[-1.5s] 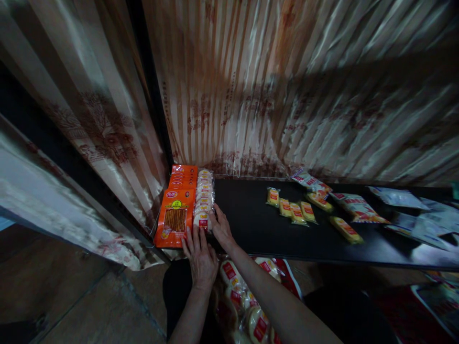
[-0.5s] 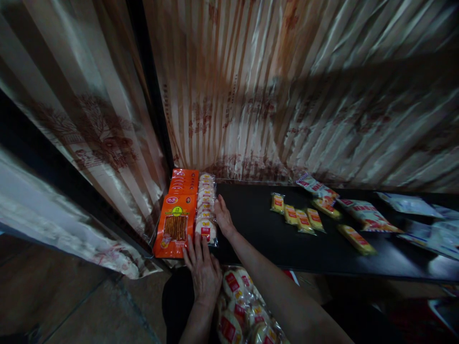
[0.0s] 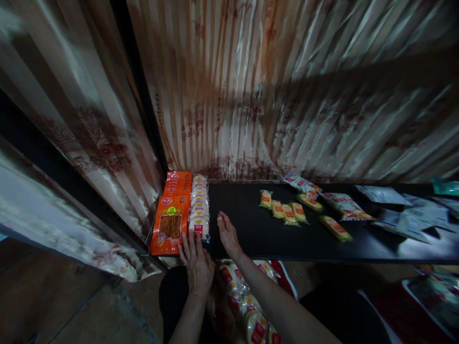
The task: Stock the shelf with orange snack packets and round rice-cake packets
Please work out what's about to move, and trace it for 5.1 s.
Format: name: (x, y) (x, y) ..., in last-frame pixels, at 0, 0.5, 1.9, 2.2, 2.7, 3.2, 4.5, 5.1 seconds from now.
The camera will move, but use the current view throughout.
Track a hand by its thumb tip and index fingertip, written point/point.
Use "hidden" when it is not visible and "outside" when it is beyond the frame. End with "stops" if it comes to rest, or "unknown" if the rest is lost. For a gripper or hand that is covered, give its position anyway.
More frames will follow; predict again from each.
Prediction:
round rice-cake packet with red label: hidden hidden (235, 283) (238, 294) (241, 296) (244, 297) (247, 298) (246, 294)
left hand: (202, 252)/(199, 234) (223, 283)/(232, 275) (226, 288)/(225, 271) (228, 282)/(223, 267) (233, 285)/(229, 285) (238, 293)/(232, 287) (258, 340)/(253, 293) (246, 332)/(240, 280)
right hand: (220, 217)/(219, 212) (236, 268)/(228, 262) (245, 289)/(237, 272) (249, 282)/(241, 272) (258, 295)/(249, 289) (258, 304)/(251, 294) (259, 318)/(247, 298) unknown

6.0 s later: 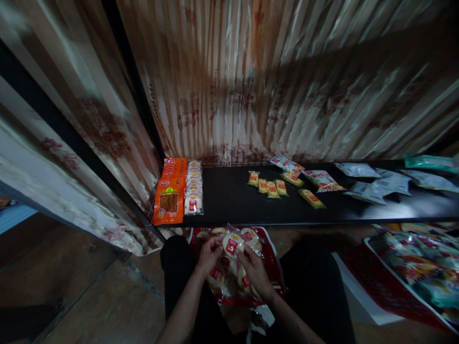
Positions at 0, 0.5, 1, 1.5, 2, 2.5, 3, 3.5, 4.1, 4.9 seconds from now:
round rice-cake packet with red label: (232, 245) (211, 229) (203, 216) (197, 210) (195, 208) stops
left hand: (222, 247)/(223, 241) (203, 240)/(201, 228) (194, 232)/(193, 217) (194, 229)/(192, 213) stops
right hand: (237, 250)/(233, 249) (217, 233)/(213, 229) (209, 220)/(206, 216) (204, 213)/(201, 209) (202, 212)/(200, 205) (203, 213)/(203, 201) stops

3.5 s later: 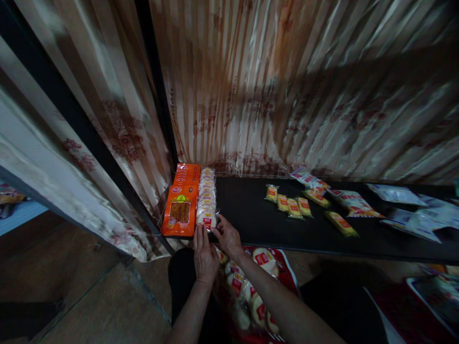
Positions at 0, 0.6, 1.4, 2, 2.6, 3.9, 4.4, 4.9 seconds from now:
right hand: (214, 228)/(216, 215) (212, 226)/(216, 212) (214, 228)/(216, 215) (215, 227)/(215, 214) (215, 229)/(213, 216) (223, 235)/(218, 223) (218, 233)/(216, 218) (217, 231)/(217, 216)

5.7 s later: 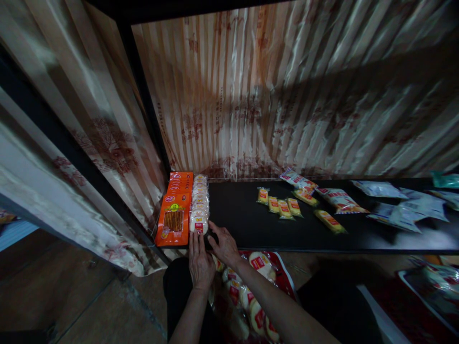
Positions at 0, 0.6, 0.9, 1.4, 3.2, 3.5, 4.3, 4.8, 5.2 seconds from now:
round rice-cake packet with red label: hidden hidden hidden hidden (217, 281) (221, 281) (235, 288) (243, 292) (241, 291)
left hand: (203, 254)/(201, 233) (204, 255)/(203, 235) (204, 256)/(203, 235) (204, 259)/(208, 244) (223, 281)/(214, 264) (224, 283)/(208, 262) (233, 289)/(234, 282) (243, 296)/(235, 278) (237, 289)/(242, 289)
right hand: (211, 238)/(210, 222) (214, 240)/(211, 225) (215, 240)/(212, 225) (224, 250)/(219, 240) (260, 307)/(254, 293) (262, 303)/(256, 288) (262, 310)/(252, 293) (261, 311)/(250, 292) (259, 314)/(247, 294)

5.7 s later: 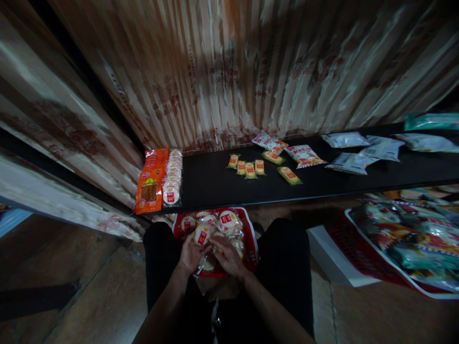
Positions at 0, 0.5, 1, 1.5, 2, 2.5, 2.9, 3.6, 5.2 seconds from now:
round rice-cake packet with red label: (202, 235) (202, 234) (205, 236) (207, 238) (206, 236) (207, 230) (209, 223) (204, 196) (196, 160)
left hand: (196, 233)/(202, 233) (194, 232)/(201, 231) (196, 233)/(202, 233) (198, 234)/(202, 233) (197, 232)/(202, 231) (197, 233)/(199, 230) (200, 225)/(202, 222) unknown
right hand: (214, 250)/(208, 241) (214, 249)/(209, 240) (214, 246)/(212, 237) (216, 245)/(215, 240) (214, 242)/(215, 238) (214, 235)/(214, 232) (218, 228)/(217, 224) (212, 201)/(214, 194) (203, 164)/(203, 160)

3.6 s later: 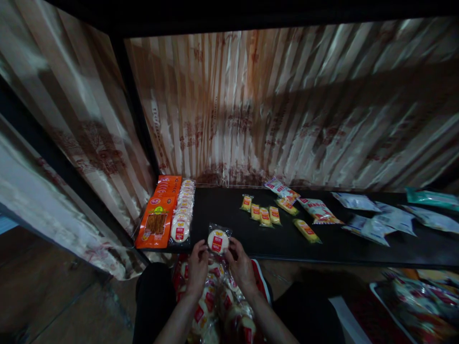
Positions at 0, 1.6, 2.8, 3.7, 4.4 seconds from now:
round rice-cake packet with red label: (218, 241) (209, 195) (203, 187) stops
right hand: (227, 249)/(228, 239) (215, 200)/(215, 196) (210, 190)/(210, 186) (211, 193)/(212, 188) (223, 220)/(216, 215)

